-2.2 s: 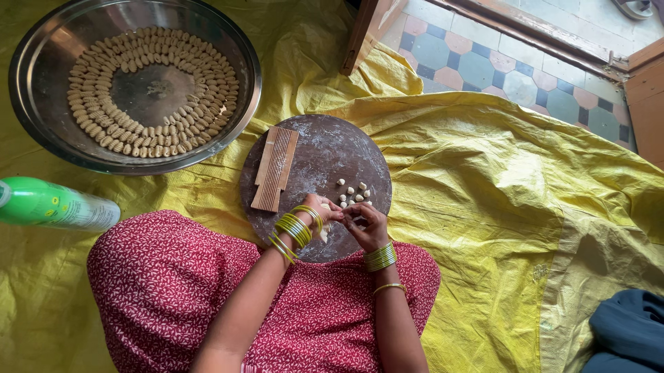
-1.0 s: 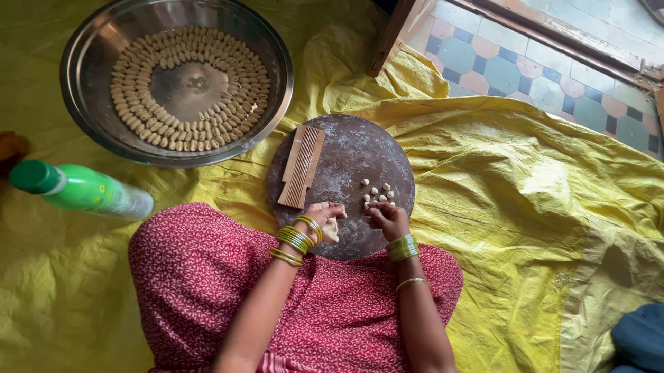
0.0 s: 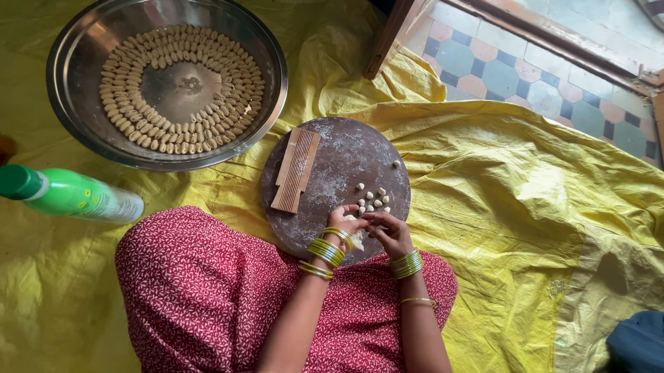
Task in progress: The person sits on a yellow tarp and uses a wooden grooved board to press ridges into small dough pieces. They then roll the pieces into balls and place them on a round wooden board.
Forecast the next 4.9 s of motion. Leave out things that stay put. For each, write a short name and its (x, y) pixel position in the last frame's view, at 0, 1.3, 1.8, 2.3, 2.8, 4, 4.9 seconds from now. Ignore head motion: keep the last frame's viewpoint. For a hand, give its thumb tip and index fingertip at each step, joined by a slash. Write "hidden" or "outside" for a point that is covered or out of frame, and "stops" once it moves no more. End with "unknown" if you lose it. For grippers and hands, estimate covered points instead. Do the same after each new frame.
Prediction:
lump of pale dough: (356, 236) (360, 212) (372, 225) (356, 243) (351, 236) (350, 225) (369, 226)
small dough ball: hidden hidden hidden hidden hidden (370, 221) (384, 217)
left hand: (368, 221)/(358, 206) (369, 214)/(361, 201) (381, 231)/(374, 217) (369, 214)/(360, 211) (359, 214)/(355, 215) (369, 224)/(363, 219) (387, 220)/(382, 216)
right hand: (370, 228)/(366, 216) (371, 224)/(370, 213) (397, 211)/(396, 208) (378, 220)/(378, 208) (376, 220)/(376, 212) (378, 230)/(374, 221) (390, 230)/(391, 217)

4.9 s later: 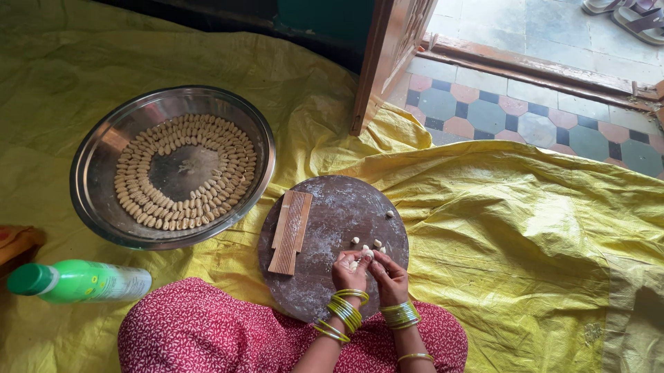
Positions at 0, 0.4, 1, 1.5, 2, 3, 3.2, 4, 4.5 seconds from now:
lump of pale dough: (354, 265) (360, 270) (345, 266) (337, 284) (332, 283) (279, 287) (279, 287) (282, 294) (285, 267)
small dough ball: (389, 214) (389, 214) (389, 214) (389, 214) (389, 214) (389, 214) (373, 208) (349, 231) (349, 231)
small dough ball: (368, 254) (372, 255) (363, 260) (361, 269) (356, 267) hidden hidden hidden hidden
left hand: (370, 256)/(365, 253) (374, 258)/(372, 257) (357, 261)/(359, 260) (355, 269)/(352, 264) (348, 268)/(346, 270) (285, 265)/(288, 263) (284, 263)/(287, 263) (292, 270)/(299, 267) (284, 271)/(286, 243)
right hand: (376, 266)/(376, 253) (378, 266)/(379, 257) (367, 274)/(367, 255) (361, 273)/(364, 257) (356, 269)/(354, 267) (370, 230)/(366, 226) (375, 217)/(369, 202) (293, 266)/(293, 261) (304, 271)/(306, 259)

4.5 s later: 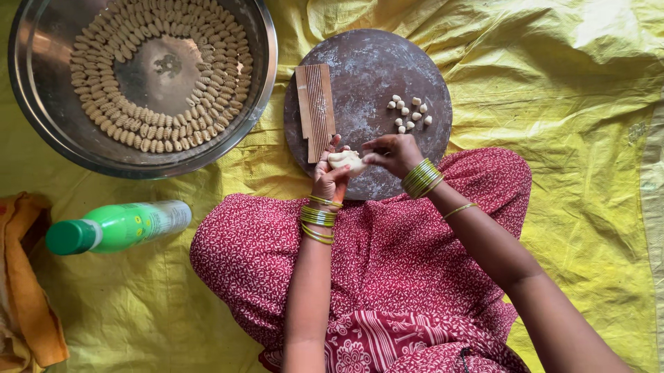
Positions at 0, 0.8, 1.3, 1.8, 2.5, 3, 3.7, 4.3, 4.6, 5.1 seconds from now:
lump of pale dough: (345, 162) (346, 170) (345, 178) (340, 175) (331, 168) (335, 170) (328, 169) (336, 177) (346, 185) (348, 190)
small dough ball: hidden hidden (358, 156) (349, 160) (351, 162) (355, 158) (341, 149) (333, 150) (357, 162) (366, 160)
left hand: (349, 166)/(337, 137) (335, 166)/(335, 156) (356, 159)/(352, 153) (345, 158)/(336, 151) (347, 156)/(346, 149) (355, 163)/(351, 154) (343, 154)/(339, 148) (334, 150)/(337, 144) (356, 163)/(357, 158) (361, 161)/(348, 152)
right hand: (367, 160)/(365, 147) (379, 117)/(377, 111) (361, 158)/(359, 128) (356, 154)/(356, 148) (353, 166)/(358, 159) (361, 161)/(358, 152) (348, 148)/(344, 142) (342, 163)/(337, 156) (359, 166)/(351, 156) (365, 162)/(365, 153)

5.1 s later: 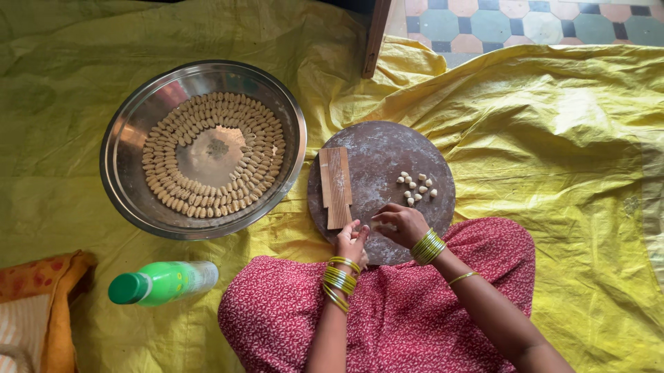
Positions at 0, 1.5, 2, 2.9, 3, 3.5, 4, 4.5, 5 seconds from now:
lump of pale dough: (360, 254) (387, 229) (387, 218) (379, 228) (380, 227) (390, 222) (397, 212) (384, 191) (389, 187)
left hand: (371, 226)/(359, 218) (402, 200)/(397, 195) (403, 201)/(399, 202) (379, 198)/(379, 202) (377, 198)/(379, 206) (387, 197)/(388, 200) (388, 181)/(393, 194) (390, 187)/(377, 176) (393, 182)/(383, 172)
right hand: (374, 227)/(374, 218) (404, 203)/(402, 194) (409, 208)/(408, 192) (417, 181)/(415, 175) (413, 179)/(411, 169) (412, 194)/(412, 182) (406, 193)/(404, 185) (407, 187)/(397, 187) (399, 195)/(395, 191)

